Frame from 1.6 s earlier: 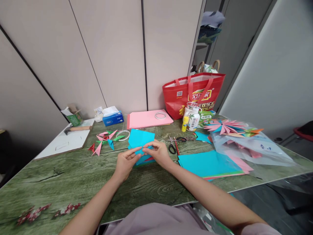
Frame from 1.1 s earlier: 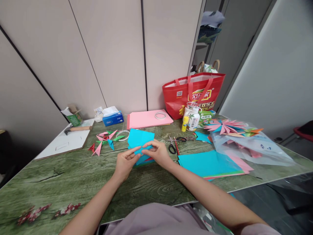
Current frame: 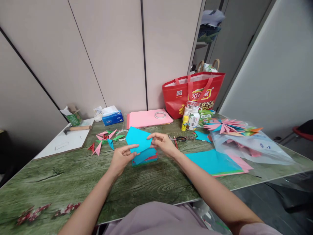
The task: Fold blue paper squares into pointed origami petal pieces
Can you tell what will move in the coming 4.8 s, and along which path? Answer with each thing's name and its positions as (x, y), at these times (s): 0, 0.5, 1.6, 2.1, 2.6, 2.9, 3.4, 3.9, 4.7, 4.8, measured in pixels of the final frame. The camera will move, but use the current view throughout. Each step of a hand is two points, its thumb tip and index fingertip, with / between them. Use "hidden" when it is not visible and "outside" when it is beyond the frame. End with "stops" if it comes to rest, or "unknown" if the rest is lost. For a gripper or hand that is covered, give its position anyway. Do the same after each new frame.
blue paper square: (138, 140) (143, 140) (141, 143) stops
left hand: (139, 154)/(139, 146) (134, 147)/(130, 136) (137, 150)/(136, 141) (141, 153)/(139, 141) (137, 149)/(138, 141) (141, 153)/(139, 141) (140, 153)/(138, 141) (139, 152)/(136, 140) (142, 154)/(140, 143) (140, 153)/(138, 141)
right hand: (151, 142)/(148, 139) (150, 142)/(148, 139) (142, 153)/(143, 153) (142, 149)/(146, 148) (143, 149)/(146, 149) (143, 149)/(145, 149) (141, 154)/(145, 149) (145, 150)/(144, 146) (144, 155)/(147, 143) (147, 151)/(148, 142)

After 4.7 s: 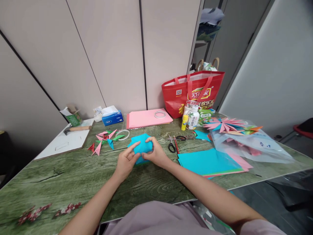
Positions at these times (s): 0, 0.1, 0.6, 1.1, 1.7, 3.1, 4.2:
left hand: (141, 154)/(140, 142) (140, 153)/(138, 141) (133, 146)/(127, 133) (137, 150)/(136, 141) (134, 148)/(133, 139) (139, 152)/(136, 140) (140, 153)/(138, 140)
right hand: (144, 154)/(146, 143) (147, 151)/(147, 142) (147, 147)/(144, 146) (146, 147)/(142, 146) (145, 154)/(141, 148) (143, 149)/(145, 147) (143, 149)/(142, 145)

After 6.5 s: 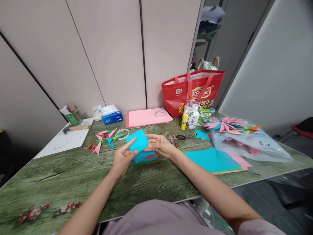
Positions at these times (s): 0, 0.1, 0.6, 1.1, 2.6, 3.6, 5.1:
blue paper square: (138, 141) (138, 141) (140, 144) (141, 147) (141, 149) (142, 149) (138, 149)
left hand: (140, 152)/(135, 138) (139, 151)/(135, 138) (141, 153)/(135, 137) (138, 149)/(136, 140) (139, 151)/(139, 145) (140, 152)/(140, 149) (135, 145)/(135, 144)
right hand: (149, 147)/(145, 137) (150, 147)/(145, 136) (146, 146)/(146, 144) (144, 147)/(144, 143) (143, 153)/(141, 144) (144, 152)/(143, 136) (142, 156)/(139, 156)

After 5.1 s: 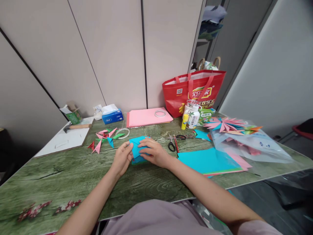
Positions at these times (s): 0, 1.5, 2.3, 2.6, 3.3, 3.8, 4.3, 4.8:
left hand: (135, 145)/(135, 144) (139, 151)/(138, 142) (139, 151)/(139, 143) (137, 148)/(136, 143) (139, 150)/(138, 144) stops
right hand: (142, 156)/(139, 155) (145, 151)/(143, 151) (143, 147)/(145, 148) (145, 146)/(147, 147) (144, 149)/(142, 146) (143, 150)/(141, 144) (143, 153)/(141, 146) (143, 151)/(142, 148)

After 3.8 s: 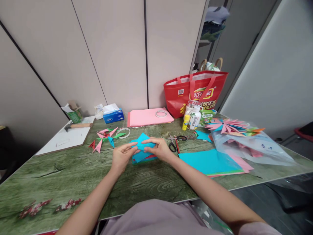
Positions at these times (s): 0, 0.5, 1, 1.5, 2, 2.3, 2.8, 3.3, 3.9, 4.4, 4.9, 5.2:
left hand: (138, 148)/(137, 144) (139, 149)/(137, 145) (139, 150)/(137, 143) (138, 150)/(137, 146) (140, 154)/(141, 149) (142, 154)/(140, 151) (141, 153)/(139, 150) (141, 152)/(139, 150) (141, 151)/(139, 149) (139, 150)/(138, 146) (135, 147)/(135, 140) (134, 146)/(132, 137)
right hand: (144, 150)/(142, 144) (144, 153)/(141, 146) (144, 151)/(143, 148) (145, 151)/(143, 146) (143, 155)/(141, 149) (143, 156)/(141, 151) (144, 155)/(141, 148) (144, 153)/(141, 142) (144, 153)/(143, 137) (145, 156)/(142, 140) (143, 156)/(141, 146) (144, 155)/(142, 146)

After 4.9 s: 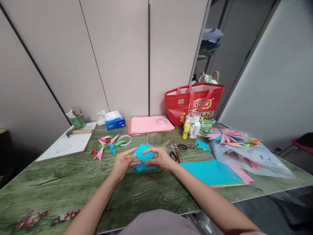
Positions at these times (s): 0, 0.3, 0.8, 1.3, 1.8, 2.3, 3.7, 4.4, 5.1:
left hand: (138, 155)/(138, 148) (137, 154)/(134, 145) (140, 154)/(138, 161) (143, 157)/(142, 162) (142, 157)/(141, 163) (142, 157)/(142, 156) (150, 165)/(150, 168) (146, 161)/(147, 163) (147, 162)/(147, 165)
right hand: (146, 164)/(144, 154) (146, 164)/(144, 154) (143, 162)/(143, 157) (147, 154)/(150, 154) (148, 156)/(147, 158) (146, 159)/(141, 151) (148, 153)/(150, 156) (148, 157)/(149, 154) (147, 160)/(149, 153)

